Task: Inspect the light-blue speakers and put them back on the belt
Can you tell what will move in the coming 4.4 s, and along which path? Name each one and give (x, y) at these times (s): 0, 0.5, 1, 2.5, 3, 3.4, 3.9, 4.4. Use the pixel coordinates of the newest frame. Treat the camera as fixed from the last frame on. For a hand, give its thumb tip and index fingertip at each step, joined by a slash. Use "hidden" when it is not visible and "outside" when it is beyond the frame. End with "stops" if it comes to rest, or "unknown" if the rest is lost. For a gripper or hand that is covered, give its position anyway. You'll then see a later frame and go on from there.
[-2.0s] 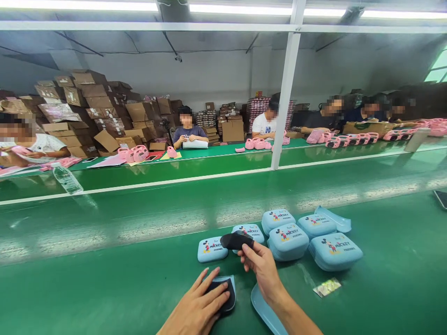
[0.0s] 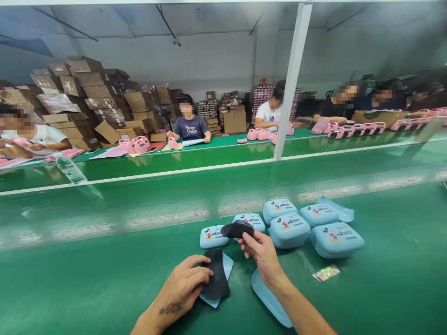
curved black fabric pieces: (237, 230) (236, 233) (236, 233) (235, 233) (234, 233) (235, 233) (235, 233) (231, 239)
left hand: (200, 276)/(208, 289) (202, 283)/(208, 294) (212, 278)/(219, 280) (225, 309)/(229, 282) (224, 310)/(232, 279) (221, 312)/(229, 283) (216, 301)/(225, 295) (215, 300)/(236, 299)
right hand: (241, 233)/(238, 238) (241, 235)/(237, 239) (241, 236)/(237, 238) (239, 236)/(236, 240) (239, 236)/(236, 240) (240, 236)/(237, 240) (240, 235)/(236, 242) (234, 242)/(232, 248)

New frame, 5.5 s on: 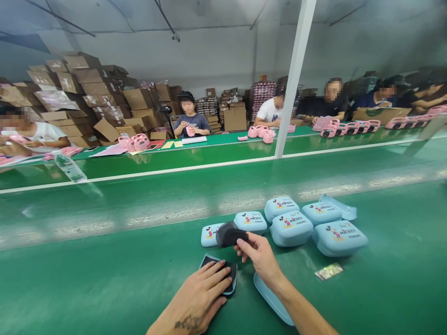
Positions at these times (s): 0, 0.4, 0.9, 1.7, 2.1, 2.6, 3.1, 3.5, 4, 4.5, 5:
small light-blue Mickey shell: (219, 274) (219, 274) (220, 274) (220, 274) (220, 275) (220, 274) (220, 274) (219, 274) (223, 274) (212, 256) (217, 225)
black fabric liner sheet: (220, 275) (220, 274) (220, 273) (220, 273) (220, 274) (220, 274) (220, 273) (220, 274) (225, 277) (210, 252) hidden
curved black fabric pieces: (232, 236) (232, 237) (232, 236) (232, 236) (233, 237) (233, 236) (232, 237) (233, 235) (235, 233) (247, 218) (250, 215)
left hand: (223, 298)/(238, 281) (221, 297)/(235, 282) (222, 297)/(239, 287) (218, 292)/(230, 295) (203, 278)/(213, 276) (195, 278)/(213, 282) (208, 288)/(220, 290) (201, 278)/(211, 279) (219, 304)/(238, 265) (219, 262)/(223, 239) (215, 224)/(202, 221)
right hand: (235, 239)/(234, 246) (235, 239)/(234, 246) (234, 239)/(234, 247) (234, 239)/(233, 245) (235, 238)/(233, 243) (235, 238)/(234, 243) (235, 238)/(234, 245) (235, 238)/(234, 245) (238, 234)/(235, 241) (253, 221)/(246, 227) (255, 218)/(248, 222)

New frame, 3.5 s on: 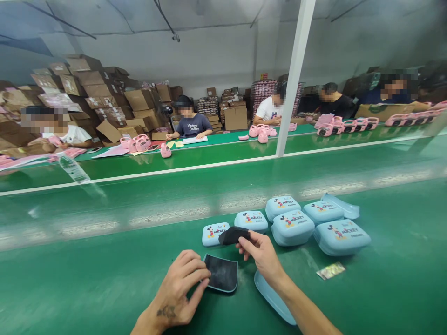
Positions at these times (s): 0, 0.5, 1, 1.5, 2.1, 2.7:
small light-blue Mickey shell: (221, 274) (224, 274) (213, 256) (218, 225) (215, 231) (215, 232)
black fabric liner sheet: (221, 274) (226, 276) (212, 252) hidden hidden hidden
curved black fabric pieces: (234, 235) (236, 233) (248, 218) (251, 215) (249, 217) (248, 220)
left hand: (203, 278)/(212, 279) (221, 303)/(240, 265) (221, 261)/(225, 239) (216, 224)/(203, 221) (211, 242)/(207, 227) (211, 244)/(210, 229)
right hand: (236, 238)/(235, 244) (239, 234)/(236, 241) (254, 221)/(247, 227) (256, 218)/(249, 222) (253, 220)/(247, 224) (253, 220)/(247, 225)

